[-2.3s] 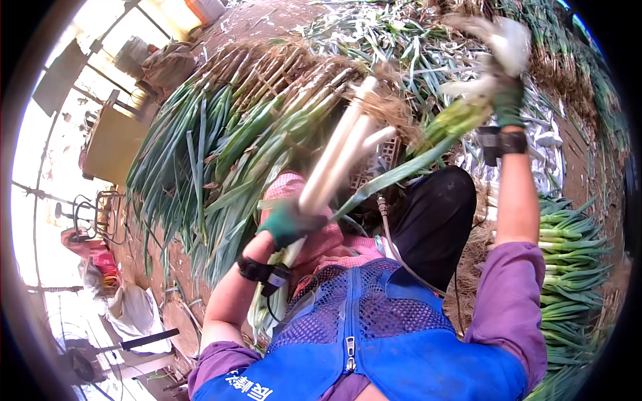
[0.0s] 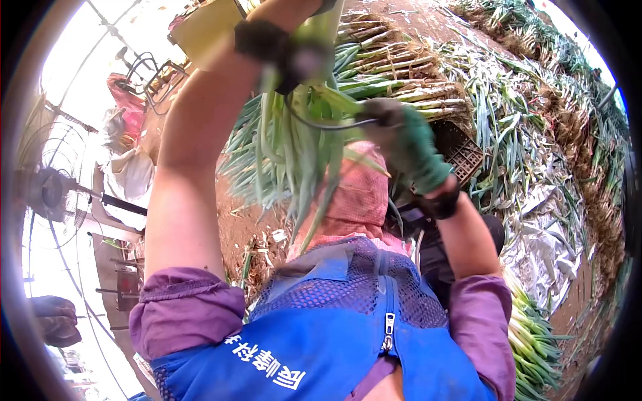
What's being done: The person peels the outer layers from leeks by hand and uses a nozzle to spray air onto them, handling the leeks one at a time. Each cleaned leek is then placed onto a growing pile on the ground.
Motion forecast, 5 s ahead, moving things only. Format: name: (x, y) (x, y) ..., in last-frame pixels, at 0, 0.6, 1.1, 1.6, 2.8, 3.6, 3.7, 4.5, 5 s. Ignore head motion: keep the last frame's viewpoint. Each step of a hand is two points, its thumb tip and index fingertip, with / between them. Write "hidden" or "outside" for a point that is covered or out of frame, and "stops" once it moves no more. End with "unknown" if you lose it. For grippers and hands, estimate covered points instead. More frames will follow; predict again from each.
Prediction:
bunch of peeled leeks: (299, 75) (253, 67) (365, 83) (511, 220) (511, 354) (536, 333) (536, 333) hidden hidden
air nozzle with hose: (441, 192) (441, 192) (441, 192) (441, 192) (441, 192) (452, 194) (462, 185) (419, 200) (419, 195)
torn leek leaf: (343, 102) (392, 237) (532, 63) hidden hidden hidden hidden hidden hidden
left hand: outside outside (354, 120)/(350, 103) (431, 191)/(452, 173) (429, 213)/(423, 211) (447, 207)/(446, 216) (444, 211)/(446, 210) (391, 124)/(387, 108) (408, 130)/(404, 115)
right hand: (376, 112)/(378, 111) (412, 244)/(406, 240) (461, 89)/(456, 58) (470, 199)/(473, 181) (504, 339)/(491, 349) (516, 301)/(517, 303) (520, 269)/(522, 269) (411, 216)/(433, 206) (409, 212)/(428, 205)

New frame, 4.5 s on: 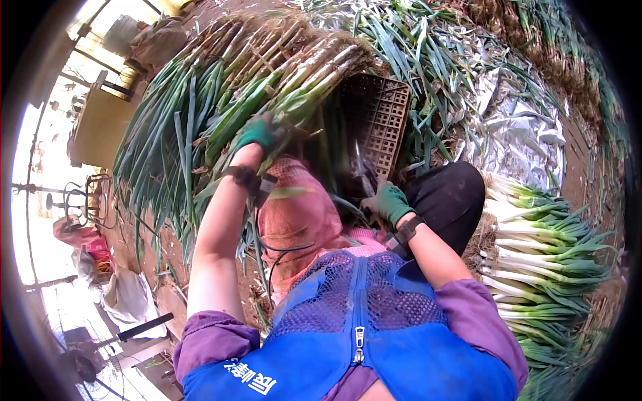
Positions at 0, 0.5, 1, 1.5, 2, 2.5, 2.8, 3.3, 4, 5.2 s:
air nozzle with hose: (365, 180) (361, 175) (361, 173) (368, 171) (383, 203) (388, 153) (381, 183) (383, 201) (388, 186) (380, 134)
leek: hidden (303, 101) (305, 109) (303, 142) (334, 170) (334, 178) (337, 179) (329, 181) (334, 180) (347, 190)
left hand: (287, 131)/(274, 115) (310, 120)/(298, 106) (306, 121)/(292, 111) (328, 135)/(329, 128) (349, 153)/(349, 158) (348, 173)/(344, 178) (352, 179)/(345, 181) (342, 175)/(345, 171) (346, 183)/(340, 169) (356, 202)/(345, 184)
right hand: (365, 203)/(383, 176) (361, 199)/(377, 178) (361, 199)/(378, 178) (367, 194)/(378, 183) (386, 239)/(387, 210) (383, 183)/(389, 168) (381, 204)/(385, 184) (385, 237)/(385, 214) (384, 215)/(390, 193) (377, 155)/(391, 149)

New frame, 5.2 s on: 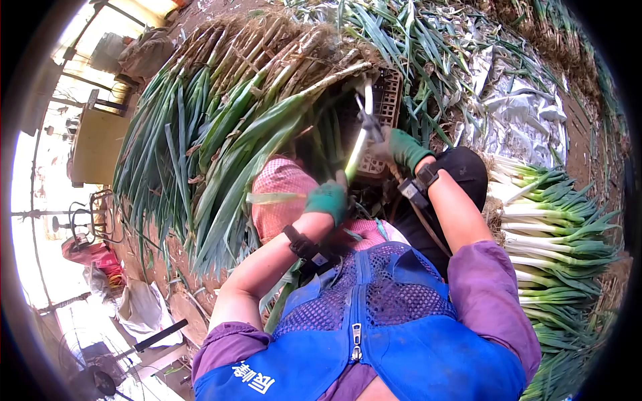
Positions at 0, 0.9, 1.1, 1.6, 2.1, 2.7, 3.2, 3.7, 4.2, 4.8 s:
air nozzle with hose: (371, 125) (380, 165) (383, 163) (384, 167) (382, 169) (378, 171) (363, 193) (384, 196) (382, 202) (381, 167)
leek: (343, 185) (336, 199) stops
leek: (276, 116) (268, 126) (271, 145) (303, 172) (303, 172) (303, 172) (312, 170) (338, 177) stops
leek: hidden hidden hidden hidden (261, 140) (267, 149) (287, 148) stops
left hand: (352, 198)/(340, 180) (258, 144)/(252, 134) (280, 158)/(269, 150) (283, 149)/(284, 138) (262, 155)/(258, 145) (276, 116)/(270, 111) (315, 176)/(306, 163) (347, 175)/(337, 169) (347, 180)/(336, 165) (337, 182)/(338, 175)
right hand: (369, 147)/(384, 140) (376, 192)/(387, 182) (374, 189)/(380, 177) (377, 192)/(381, 185) (374, 196)/(383, 186) (372, 195)/(381, 182) (370, 226)/(371, 205) (384, 235)/(388, 213) (385, 236)/(391, 222) (379, 189)/(381, 184)

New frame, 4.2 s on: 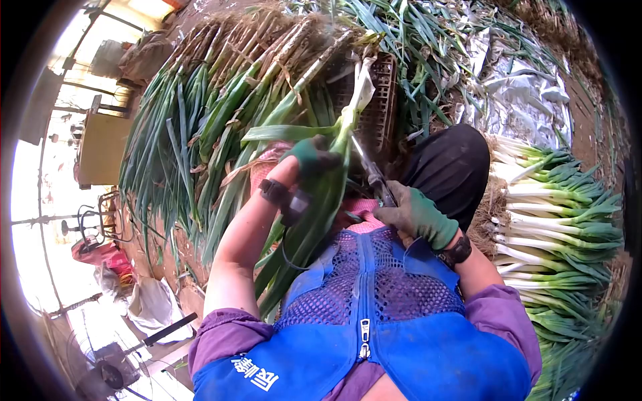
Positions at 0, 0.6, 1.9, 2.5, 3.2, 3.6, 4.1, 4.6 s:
air nozzle with hose: (374, 176) (372, 142) (386, 169) (389, 174) (384, 141) (375, 139) (375, 146) (382, 149)
leek: (273, 120) (273, 120) (273, 120) (273, 120) (271, 114) (267, 118) (269, 119) (299, 135)
left hand: (340, 158)/(331, 146) (328, 160)/(331, 153) (334, 158)/(334, 158) (348, 166)/(342, 169) (277, 120)/(272, 109) outside (281, 124)/(269, 117) (312, 133)/(298, 141)
right hand: (378, 211)/(386, 198) (370, 163)/(374, 160) (386, 201)/(392, 196) (388, 205)/(400, 196) (377, 166)/(382, 162) (368, 166)/(375, 157) (368, 170)/(375, 157) (375, 173)/(378, 165)

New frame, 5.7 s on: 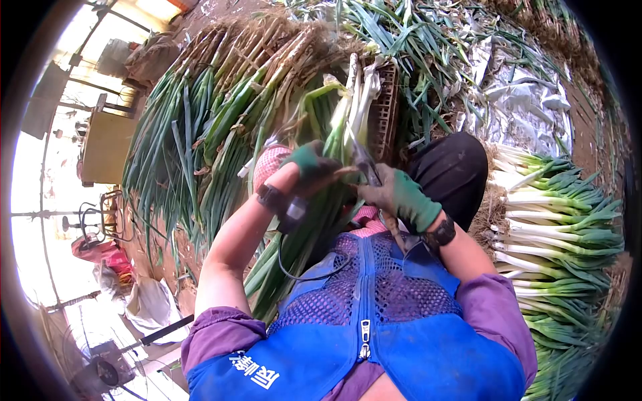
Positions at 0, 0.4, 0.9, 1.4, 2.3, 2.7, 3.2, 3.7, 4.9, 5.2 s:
air nozzle with hose: (364, 163) (359, 147) (369, 143) (363, 123) (379, 144) (375, 149) (361, 154) (331, 170) (359, 120) (351, 112)
leek: (324, 160) (320, 172) (323, 182) (321, 182) (321, 173) stops
leek: hidden hidden hidden (239, 122) (241, 118) (235, 123) (264, 135) (287, 135) (298, 135) (291, 150)
dry brown leek leaf: (336, 175) (330, 184) (329, 190) (324, 194) (317, 175) (317, 175) (317, 175) hidden hidden hidden
left hand: (339, 167)/(327, 159) (327, 183)/(330, 174) (327, 192)/(333, 187) (323, 187)/(334, 191) (251, 117)/(243, 108) (243, 126)/(238, 118) (280, 132)/(273, 128) (295, 125)/(290, 134) (319, 143)/(309, 137) (306, 153)/(302, 150)
right hand: (361, 189)/(375, 180) (356, 176)/(367, 167) (361, 169)/(373, 167) (356, 145)/(368, 143) (370, 168)/(382, 161) (368, 170)/(381, 159) (355, 178)/(360, 172) (339, 199)/(346, 193) (353, 141)/(358, 142) (343, 131)/(354, 136)

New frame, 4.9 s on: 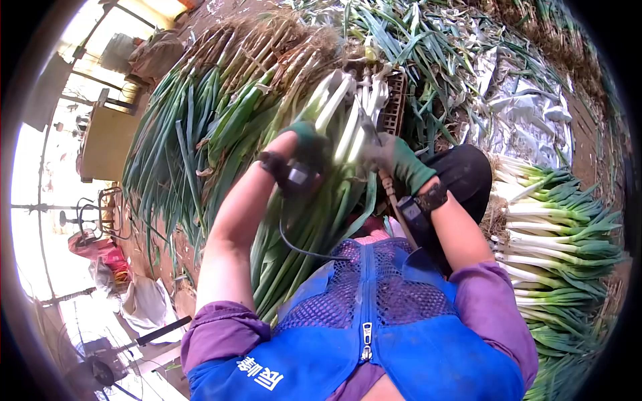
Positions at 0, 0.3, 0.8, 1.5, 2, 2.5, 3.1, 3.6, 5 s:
air nozzle with hose: (369, 130) (361, 121) (351, 137) (363, 150) (372, 161) (385, 126) (394, 123) stops
leek: (309, 143) (301, 157) (293, 150) (226, 141) (205, 142) (268, 131) (327, 147) (318, 132) (299, 133)
left hand: (328, 151)/(317, 144) (314, 160)/(309, 156) (306, 156)/(304, 145) (247, 119)/(251, 102) (218, 127)/(217, 124) (283, 119)/(288, 124) (345, 148)/(337, 152) (333, 129)/(331, 130) (311, 137)/(316, 127)
right hand: (363, 151)/(367, 152) (353, 140)/(362, 145) (348, 156)/(355, 155) (298, 167)/(295, 158) (388, 106)/(395, 89) (381, 152)/(393, 124) (350, 157)/(353, 158) (356, 238)/(355, 240) (298, 158)/(299, 144)

